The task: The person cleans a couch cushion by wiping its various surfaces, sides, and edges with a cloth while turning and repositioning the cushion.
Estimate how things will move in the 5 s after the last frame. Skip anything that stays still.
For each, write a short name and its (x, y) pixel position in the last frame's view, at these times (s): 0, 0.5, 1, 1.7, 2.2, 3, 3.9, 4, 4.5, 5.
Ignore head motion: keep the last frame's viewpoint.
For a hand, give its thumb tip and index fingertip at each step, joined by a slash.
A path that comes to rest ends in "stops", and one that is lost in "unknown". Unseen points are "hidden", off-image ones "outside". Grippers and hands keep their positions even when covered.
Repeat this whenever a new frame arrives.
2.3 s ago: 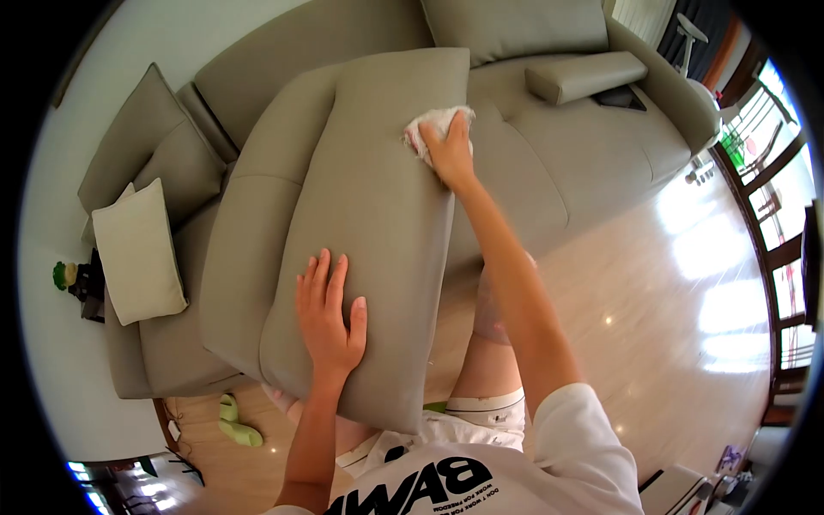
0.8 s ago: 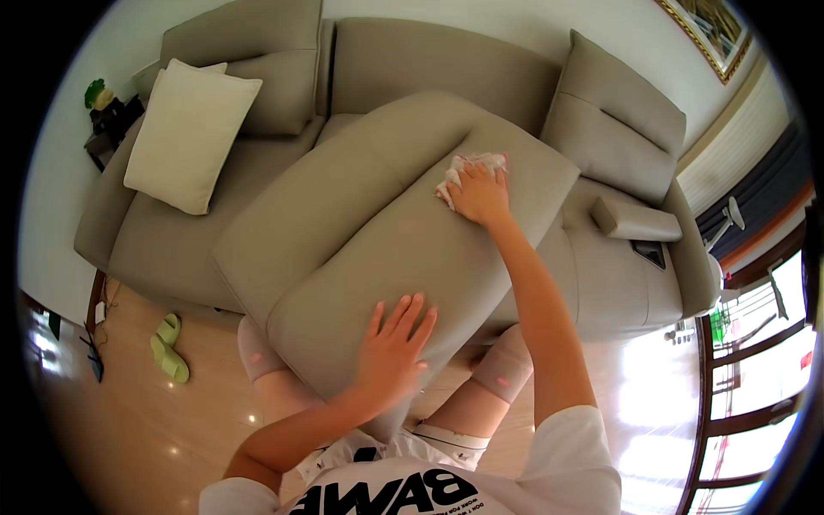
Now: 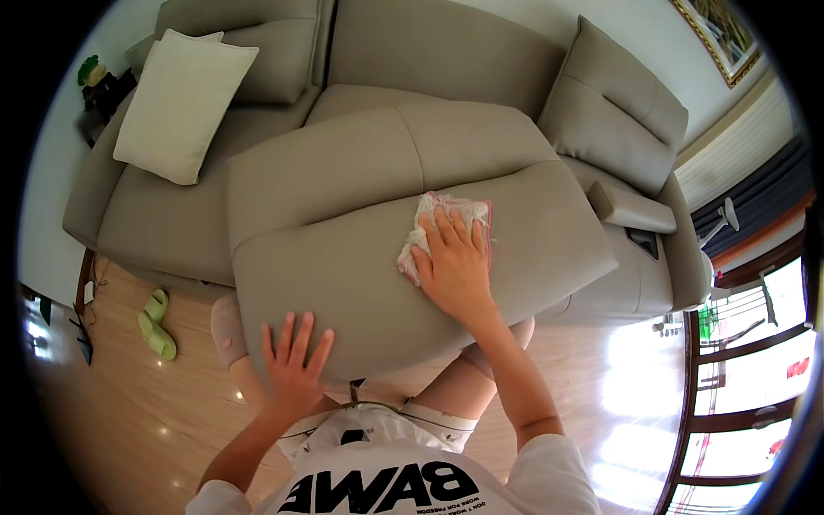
large taupe leather couch cushion: (402, 229) (415, 210) (414, 195) (422, 203) (429, 202) (427, 207) (441, 213) (442, 215) (440, 215) (443, 222)
white and pink cleaning cloth: (444, 232) (428, 218) (468, 193) (539, 185) (444, 251) (470, 252) (502, 272) (427, 282) (571, 245) (461, 297)
left hand: (321, 366)/(324, 330) (295, 295)/(301, 247) (395, 193)/(397, 169) (389, 194)/(390, 171) (388, 185)/(393, 172) (392, 181)/(399, 181) (400, 189)/(400, 182) (398, 190)/(400, 183) stops
right hand: (417, 249)/(428, 215) (403, 235)/(410, 200) (440, 206)/(453, 176) (524, 183)/(531, 171) (402, 282)/(417, 243) (448, 256)/(465, 224) (472, 272)/(504, 243) (389, 300)/(417, 260) (564, 225)/(584, 221) (427, 292)/(476, 278)

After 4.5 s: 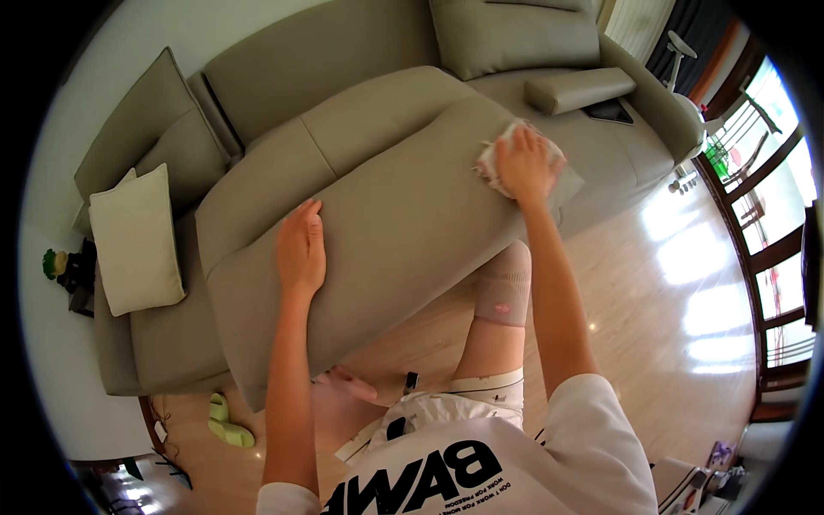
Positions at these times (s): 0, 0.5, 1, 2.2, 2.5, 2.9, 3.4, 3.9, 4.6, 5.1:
large taupe leather couch cushion: (363, 210) (375, 213) (381, 216) (414, 198) (423, 229) (409, 228) (352, 236) (343, 231) (326, 239) (322, 238)
white and pink cleaning cloth: (518, 158) (422, 272) (484, 235) (569, 179) (572, 292) (510, 286) (474, 267) (489, 166) (462, 186) (434, 198)
left hand: (312, 215)/(318, 205) (317, 217)/(316, 203) (319, 215)/(316, 202) (313, 214)/(312, 200) (276, 228)/(278, 217) (373, 227)/(357, 200) (376, 235)/(356, 207) (376, 236)/(355, 209) (365, 235)/(357, 213) (359, 229)/(355, 211)
right hand: (498, 144)/(518, 128) (389, 284)/(426, 247) (488, 221)/(523, 219) (593, 167)/(568, 177) (593, 281)/(575, 289) (477, 312)/(489, 274) (442, 307)/(451, 254) (461, 171)/(480, 142) (436, 198)/(441, 169) (412, 208)/(411, 178)

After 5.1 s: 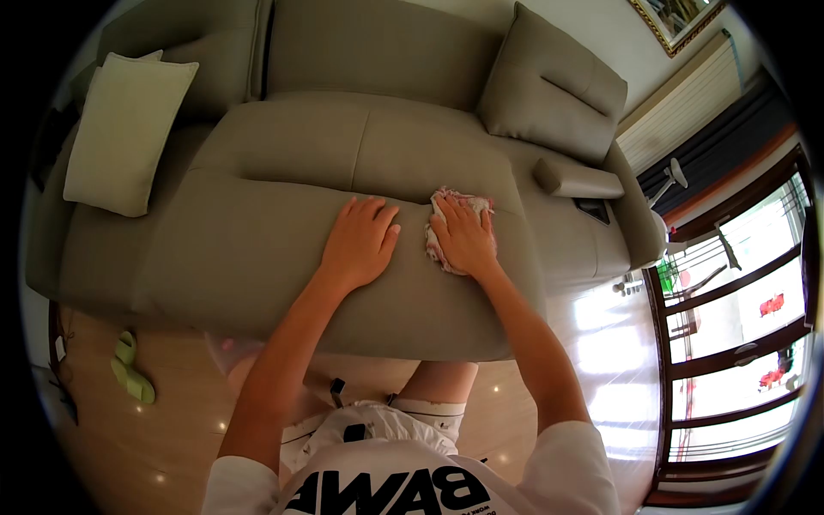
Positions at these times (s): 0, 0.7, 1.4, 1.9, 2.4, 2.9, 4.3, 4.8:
large taupe leather couch cushion: (350, 219) (345, 219) (338, 227) (383, 232) (427, 238) (463, 258) (444, 255) (411, 235)
white and pink cleaning cloth: (457, 227) (404, 217) (364, 210) (466, 293) (486, 320) (546, 330) (517, 330) (500, 234)
left hand: (393, 226)/(392, 208) (369, 204)/(367, 182) (316, 209)/(322, 194) (323, 211)/(326, 199) (387, 239)/(380, 212) (479, 268)/(477, 233) (477, 268)/(466, 222) (479, 267)/(472, 222)
right hand: (437, 227)/(442, 200) (380, 215)/(385, 191) (337, 206)/(342, 187) (433, 309)/(457, 264) (443, 336)/(477, 304) (555, 326)/(551, 317) (517, 331)/(517, 302) (500, 217)/(500, 208)

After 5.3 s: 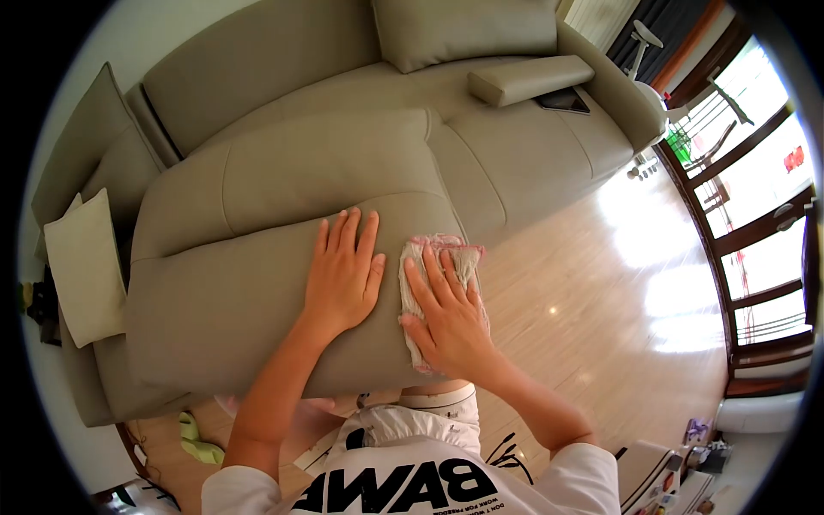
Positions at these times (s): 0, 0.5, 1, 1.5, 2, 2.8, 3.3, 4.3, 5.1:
large taupe leather couch cushion: (294, 247) (281, 248) (285, 255) (281, 315) (295, 287) (287, 283) (277, 283) (251, 299) (264, 295)
white and pink cleaning cloth: (438, 286) (405, 131) (430, 203) (429, 348) (438, 194) (439, 180) (431, 214) (447, 131) (404, 180)
left hand: (375, 255)/(372, 215) (359, 239)/(352, 212) (385, 255)/(361, 220) (336, 359)/(327, 337) (347, 301)/(331, 315) (346, 302)/(335, 307) (347, 301)/(340, 292) (347, 302)/(338, 288) (340, 300)/(337, 294)
right hand: (406, 316)/(410, 262) (383, 138)/(381, 117) (416, 189)/(436, 198) (413, 346)/(438, 313) (424, 180)/(441, 169) (416, 173)/(417, 154) (419, 220)/(422, 195) (429, 128)/(458, 120) (379, 190)/(398, 161)

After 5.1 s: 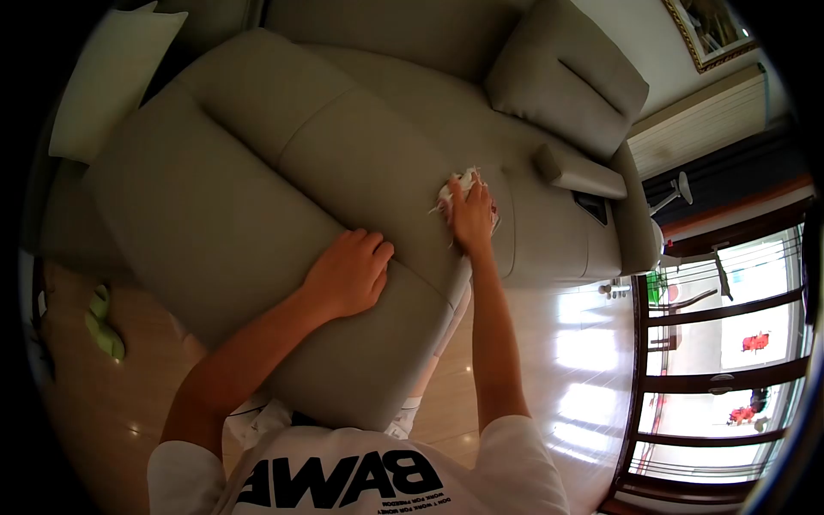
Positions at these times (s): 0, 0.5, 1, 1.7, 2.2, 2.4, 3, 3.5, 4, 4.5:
large taupe leather couch cushion: (290, 219) (290, 215) (284, 219) (280, 216) (265, 211) (257, 209) (262, 210) (266, 192) (278, 199) (293, 191)
white and pink cleaning cloth: (465, 197) (433, 259) (432, 162) (353, 129) (381, 220) (328, 172) (397, 232) (313, 103) (423, 199) (338, 95)
left hand: (380, 267)/(381, 260) (381, 267)/(382, 258) (360, 242)/(357, 235) (273, 143)/(275, 108) (262, 129)/(265, 107) (245, 120)/(248, 103) (249, 124)/(259, 112) (254, 115)/(255, 104) (268, 129)/(268, 116) (285, 147)/(273, 116)
right hand: (442, 192)/(466, 178) (415, 278)/(427, 239) (419, 163)/(428, 141) (331, 156)/(331, 114) (381, 256)/(356, 225) (326, 209)/(298, 182) (409, 265)/(380, 248) (283, 134)/(285, 94) (394, 232)/(399, 183) (327, 79)/(339, 73)

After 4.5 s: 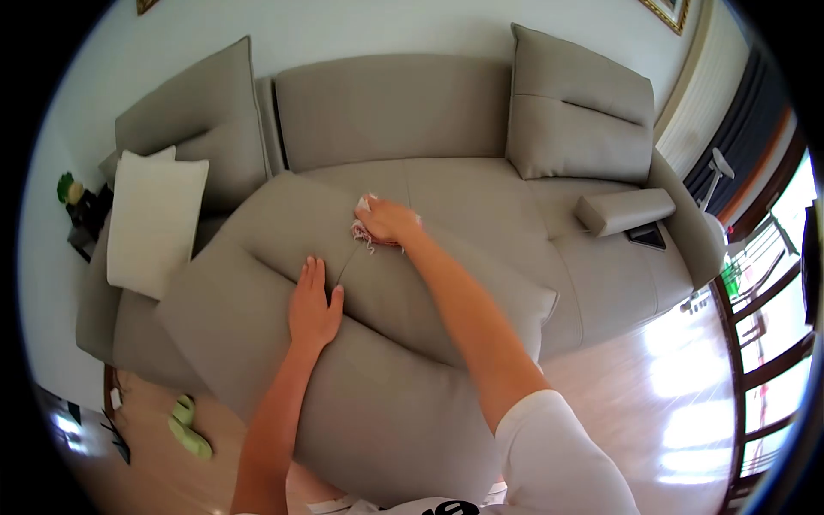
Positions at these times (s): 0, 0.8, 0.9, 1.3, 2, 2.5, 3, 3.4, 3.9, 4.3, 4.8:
large taupe leather couch cushion: (354, 322) (364, 342) (367, 360) (414, 365) (435, 332) (441, 316) (455, 293) (445, 284) (428, 323) (411, 337) (408, 347)
white and pink cleaning cloth: (372, 221) (491, 275) (496, 279) (560, 318) (522, 376) (504, 251) (508, 250) (487, 185) (511, 322) (510, 446) (518, 427)
left hand: (335, 287)/(317, 260) (286, 415)/(249, 400) (289, 444)/(262, 426) (309, 389)/(286, 368) (476, 310)/(454, 265) (472, 314)/(461, 270) (478, 317)/(462, 270) (477, 316)/(458, 271) (473, 314)/(462, 272) (469, 309)/(461, 272) (466, 308)/(459, 272)
right hand: (356, 210)/(367, 199) (486, 272)/(479, 265) (492, 278)/(486, 269) (558, 307)/(561, 321) (501, 390)/(518, 354) (501, 245)/(505, 231) (494, 251)/(503, 226) (477, 175)/(482, 170) (515, 313)/(502, 327) (512, 449)/(507, 452) (506, 427)/(519, 397)

